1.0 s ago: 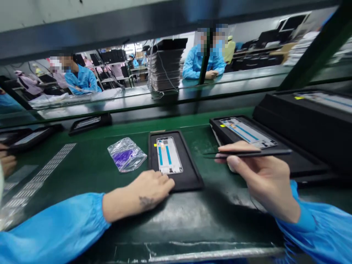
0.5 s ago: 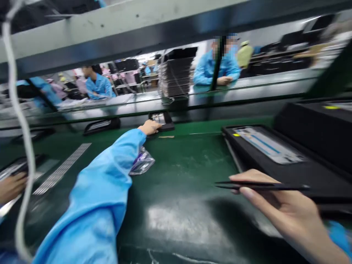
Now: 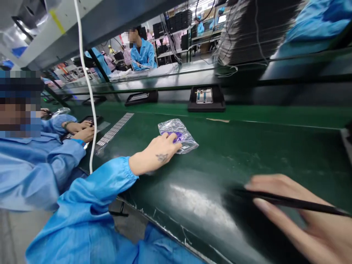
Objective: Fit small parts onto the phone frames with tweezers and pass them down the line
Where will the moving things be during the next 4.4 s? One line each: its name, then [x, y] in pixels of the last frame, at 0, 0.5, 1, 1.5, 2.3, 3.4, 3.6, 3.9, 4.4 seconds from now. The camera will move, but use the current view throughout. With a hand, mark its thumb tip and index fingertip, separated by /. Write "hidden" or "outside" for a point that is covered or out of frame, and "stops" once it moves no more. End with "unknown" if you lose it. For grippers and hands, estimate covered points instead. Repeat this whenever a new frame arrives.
black tweezers: [291, 202] [175, 166] [177, 165] [184, 171] [232, 221] [276, 168] [262, 172] [260, 173] [252, 170]
left hand: [176, 146]/[177, 148] [171, 143]/[173, 143] [169, 146]/[178, 142] [172, 144]/[179, 144] [181, 151]/[178, 154] [215, 165]/[212, 164] [214, 167]/[213, 166] [215, 170]/[215, 169] [216, 172]/[216, 171]
right hand: [244, 198]/[234, 189] [183, 164]/[180, 164] [185, 165]/[182, 165] [190, 169]/[186, 169] [232, 210]/[211, 196] [255, 165]/[244, 165] [241, 169]/[235, 165] [235, 171]/[231, 169] [230, 168]/[228, 168]

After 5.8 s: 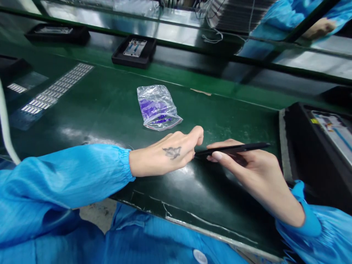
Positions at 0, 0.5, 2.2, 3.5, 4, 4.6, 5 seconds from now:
black tweezers: [233, 149] [248, 146] hidden [241, 122] [234, 129] [230, 133] [227, 138]
black tray with phone frame: [333, 141] [333, 141] hidden [209, 184] [216, 182] [218, 187] [218, 187]
left hand: [195, 155]/[204, 149] [198, 146]/[202, 140] unknown
right hand: [212, 150]/[208, 158] [224, 146]/[219, 150] unknown

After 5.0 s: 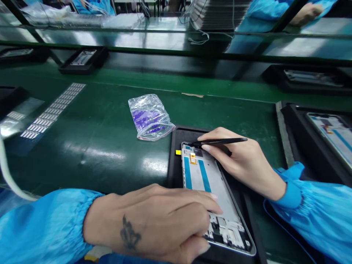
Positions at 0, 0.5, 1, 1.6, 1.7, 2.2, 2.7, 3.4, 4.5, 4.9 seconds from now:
black tweezers: [219, 142] [220, 137] [220, 131] [222, 132] [221, 131] [220, 136] [221, 132] [221, 131] [322, 146] outside
black tray with phone frame: [213, 195] [213, 195] [213, 195] [213, 195] [213, 195] [213, 195] [213, 195] [213, 195] [209, 191] [204, 185]
left hand: [206, 235]/[196, 237] [206, 238]/[196, 234] [203, 236]/[196, 236] [204, 237]/[195, 239] [204, 238]/[195, 239] [202, 236]/[196, 238] [205, 237]/[196, 241] [203, 237]/[196, 242] [201, 226]/[194, 214] [199, 243]/[191, 236]
right hand: [205, 145]/[198, 141] [205, 141]/[199, 139] [204, 137]/[199, 136] [204, 137]/[200, 137] [205, 137]/[201, 136] [204, 140]/[199, 140] [204, 137]/[201, 136] [205, 138]/[201, 136] [267, 144]/[258, 142] [342, 158]/[319, 149]

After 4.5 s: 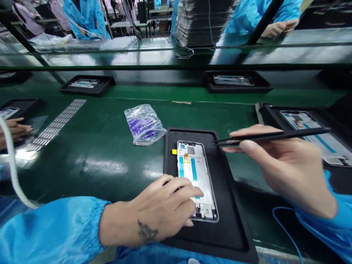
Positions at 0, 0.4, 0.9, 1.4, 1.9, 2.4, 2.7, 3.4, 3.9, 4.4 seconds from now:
black tweezers: [272, 136] [335, 149] outside outside outside [310, 156] [237, 118] [217, 140] [215, 141] [229, 139]
black tray with phone frame: [201, 188] [198, 184] [181, 103] [168, 81] [156, 78] stops
black tray with phone frame: [235, 81] [235, 81] [235, 81] [235, 81] [232, 78] [206, 158] [207, 178] stops
left hand: [194, 219]/[187, 209] [194, 237]/[186, 231] [186, 123]/[187, 118] [174, 92]/[175, 87] [202, 95]/[206, 89] [215, 202]/[214, 201] [197, 182]/[195, 182] [157, 127]/[156, 129] [157, 128]/[156, 129] [172, 137]/[174, 141]
right hand: [236, 138]/[231, 138] [289, 144]/[278, 139] [328, 155]/[302, 146] [346, 172]/[311, 161] [340, 172]/[317, 163] [290, 154]/[269, 150] [214, 121]/[209, 121] [199, 144]/[194, 142] [199, 145]/[194, 142] [209, 142]/[203, 140]

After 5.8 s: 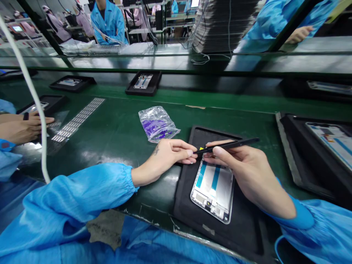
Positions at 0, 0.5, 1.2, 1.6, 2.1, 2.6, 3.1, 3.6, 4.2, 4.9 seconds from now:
black tweezers: [227, 146] [236, 149] [230, 155] [228, 153] [227, 151] [237, 148] [238, 152] [234, 154] [246, 142] [247, 144]
black tray with phone frame: [217, 186] [217, 186] [217, 186] [217, 186] [217, 186] [217, 186] [217, 186] [217, 186] [217, 186] [226, 195]
left hand: [196, 153]/[196, 150] [192, 157]/[196, 157] [192, 159]/[196, 161] [189, 161]/[193, 164] [187, 161]/[193, 164] [193, 160]/[199, 161] [200, 156]/[198, 153] [198, 159]/[198, 156] [209, 180]/[203, 174] [216, 231]/[205, 222]
right hand: [211, 146]/[206, 144] [215, 150]/[210, 149] [209, 156]/[207, 161] [209, 158]/[205, 157] [207, 156]/[204, 155] [219, 151]/[212, 152] [218, 154]/[211, 155] [214, 155]/[208, 157] [233, 141]/[225, 142] [231, 146]/[225, 145]

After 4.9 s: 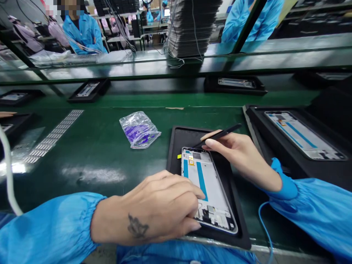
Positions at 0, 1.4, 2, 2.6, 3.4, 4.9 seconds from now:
black tweezers: [217, 136] [205, 146] [208, 141] [207, 139] [237, 129] outside
black tray with phone frame: [205, 186] [204, 187] [204, 187] [204, 187] [206, 182] [145, 86]
left hand: [196, 223]/[187, 217] [203, 226]/[190, 217] [206, 227]/[191, 218] [203, 225]/[191, 217] [200, 212]/[192, 208] [140, 99]/[141, 94]
right hand: [204, 140]/[201, 140] [199, 149]/[192, 147] [199, 146]/[194, 145] [198, 143]/[194, 142] [220, 133]/[216, 131] [322, 153]/[300, 143]

